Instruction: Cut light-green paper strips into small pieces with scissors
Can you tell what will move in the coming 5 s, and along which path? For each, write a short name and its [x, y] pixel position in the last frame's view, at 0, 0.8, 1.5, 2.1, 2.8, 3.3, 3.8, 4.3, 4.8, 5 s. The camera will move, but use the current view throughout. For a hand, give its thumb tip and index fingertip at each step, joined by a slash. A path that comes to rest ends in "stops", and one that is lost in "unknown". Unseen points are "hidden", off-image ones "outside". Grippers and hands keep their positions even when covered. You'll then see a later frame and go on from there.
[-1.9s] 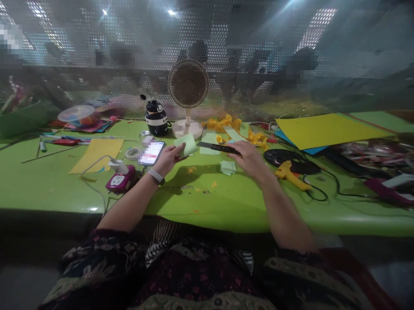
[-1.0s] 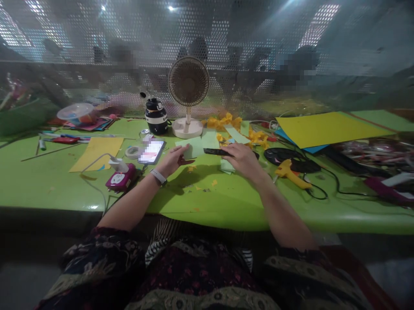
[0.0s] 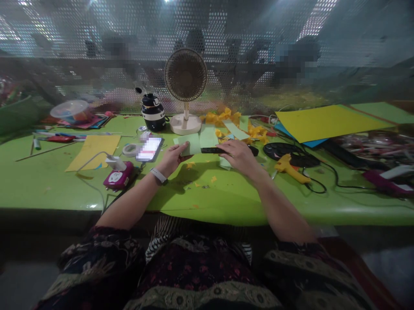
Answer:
black and yellow utility knife: [217, 151] [216, 152] [211, 152] [209, 154] [201, 175] [203, 175] [205, 172] stops
small light-green paper piece: [191, 146] [190, 145] [187, 141] [190, 144] [181, 144] [184, 142] [187, 141] [182, 142] stops
light-green paper strip: [208, 138] [208, 138] [208, 138] [208, 138] [208, 138] [208, 138] [207, 135] [209, 135] [196, 144] [200, 149]
left hand: [189, 142]/[188, 145] [188, 142]/[187, 144] [185, 139]/[185, 141] [188, 142]/[188, 144] [178, 139]/[175, 141] unknown
right hand: [220, 153]/[212, 147] [218, 155]/[211, 148] [216, 155]/[209, 148] [214, 158]/[208, 151] [206, 177]/[200, 174] [205, 174]/[201, 171] [207, 152]/[201, 145] [205, 145]/[205, 146] [201, 154]/[194, 155] [199, 170]/[193, 173]

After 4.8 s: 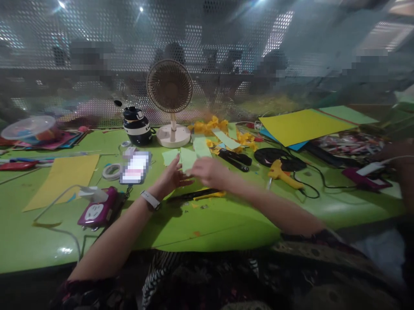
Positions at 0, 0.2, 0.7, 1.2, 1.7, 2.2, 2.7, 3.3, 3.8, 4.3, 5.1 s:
light-green paper strip: [188, 160] [193, 166] [204, 173] [195, 166] [197, 160] [198, 160] [198, 160] [198, 161] [199, 165] [198, 160] [196, 158]
left hand: [185, 157]/[188, 167] [192, 164]/[188, 167] [206, 185]/[202, 176] [202, 175]/[194, 165] [196, 168]/[191, 164] [195, 168]/[191, 166] [196, 168]/[192, 166] [197, 169]/[192, 167] [205, 184]/[200, 175] [206, 184]/[202, 177] [205, 180]/[199, 174]
right hand: [194, 170]/[186, 172] [194, 190]/[188, 193] [198, 176]/[197, 172] [201, 167]/[205, 164] [201, 170]/[207, 172] [203, 169]/[209, 169] [203, 169]/[209, 169] [204, 166]/[209, 169] [204, 166]/[209, 170] [206, 166]/[209, 170] [201, 169]/[209, 174]

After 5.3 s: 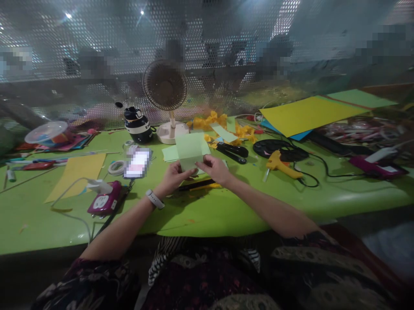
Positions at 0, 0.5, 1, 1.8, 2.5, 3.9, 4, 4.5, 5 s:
left hand: [198, 170]/[194, 166] [199, 172]/[194, 168] [197, 169]/[191, 162] [194, 170]/[189, 164] [191, 166]/[184, 162] [189, 164]/[181, 162] [192, 168]/[182, 162] [187, 163]/[176, 157] [189, 166]/[181, 159]
right hand: [193, 164]/[204, 168] [193, 163]/[206, 167] [191, 166]/[201, 171] [192, 163]/[201, 167] [196, 168]/[199, 169] [195, 168]/[200, 169] [195, 170]/[199, 170] [201, 167]/[202, 167] [199, 170]/[200, 171]

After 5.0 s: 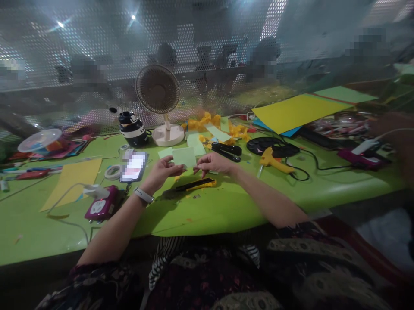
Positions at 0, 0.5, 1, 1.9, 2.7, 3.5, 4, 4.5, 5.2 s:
black and yellow utility knife: [194, 184] [192, 185] [195, 178] [202, 151] [197, 162] [196, 163] [197, 165] [193, 182] [195, 180]
light-green paper strip: [184, 158] [174, 155] [164, 148] [166, 152] [166, 154] [164, 152] [168, 153] [165, 153] [138, 142]
left hand: [185, 167]/[176, 160] [174, 157]/[173, 154] [165, 150]/[165, 150] [165, 151]/[166, 152] [165, 149]/[166, 153] [162, 148]/[164, 150] [166, 150]/[168, 151] [167, 150]/[166, 151] [141, 140]/[141, 141]
right hand: [195, 170]/[195, 171] [195, 189]/[194, 179] [199, 185]/[197, 178] [207, 155]/[205, 149] [198, 166]/[195, 160] [196, 168]/[193, 162] [195, 169]/[191, 163] [194, 187]/[192, 181] [174, 150]/[182, 151]

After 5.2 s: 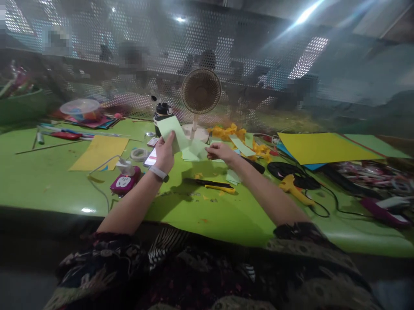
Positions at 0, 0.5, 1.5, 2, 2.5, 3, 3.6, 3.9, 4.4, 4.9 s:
light-green paper strip: [172, 133] [186, 142] [214, 160] [214, 163] [214, 163] [212, 163] [210, 166] [209, 165] [205, 162] [206, 162]
light-green paper half strip: [198, 150] [204, 142] [216, 147] stops
left hand: [177, 131]/[175, 132] [183, 138]/[183, 140] [215, 165]/[213, 160] [213, 163]/[213, 162] [213, 162]/[212, 162] [212, 160]/[208, 161] [213, 174]/[211, 170] [212, 173]/[209, 168] [209, 172]/[206, 164] [207, 176]/[204, 166]
right hand: [201, 149]/[208, 153] [199, 149]/[198, 140] [216, 162]/[216, 164] [216, 163]/[215, 163] [216, 162]/[215, 163] [219, 159]/[220, 159] [217, 160]/[218, 164] [215, 159]/[217, 165] [203, 171]/[212, 174] [203, 171]/[214, 175]

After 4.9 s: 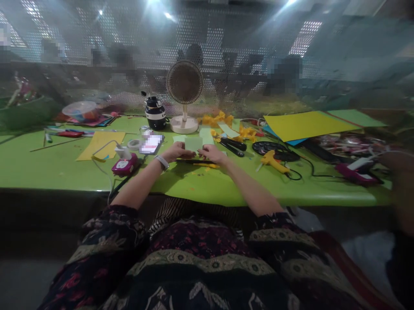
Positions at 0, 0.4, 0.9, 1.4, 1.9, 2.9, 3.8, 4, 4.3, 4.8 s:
black and yellow utility knife: [201, 163] [201, 163] [201, 163] [201, 163] [201, 163] [194, 163] [212, 142] [212, 143] [210, 145] [205, 149]
light-green paper strip: [193, 145] [197, 144] [197, 146] [195, 146] [196, 147] [183, 143] [181, 139] [181, 139] [182, 140] [180, 144]
left hand: [195, 156]/[194, 149] [194, 153]/[191, 147] [197, 155]/[194, 147] [195, 156]/[191, 147] [188, 153]/[187, 145] [184, 146]/[181, 146] [180, 142]/[179, 142] [181, 142]/[180, 142] [182, 143]/[180, 143] [184, 143]/[181, 143]
right hand: [192, 152]/[202, 154] [195, 152]/[204, 155] [194, 156]/[201, 157] [198, 158]/[201, 158] [200, 157]/[202, 158] [201, 167]/[202, 163] [216, 147]/[212, 142] [215, 148]/[212, 143] [214, 150]/[210, 145] [207, 152]/[202, 148]

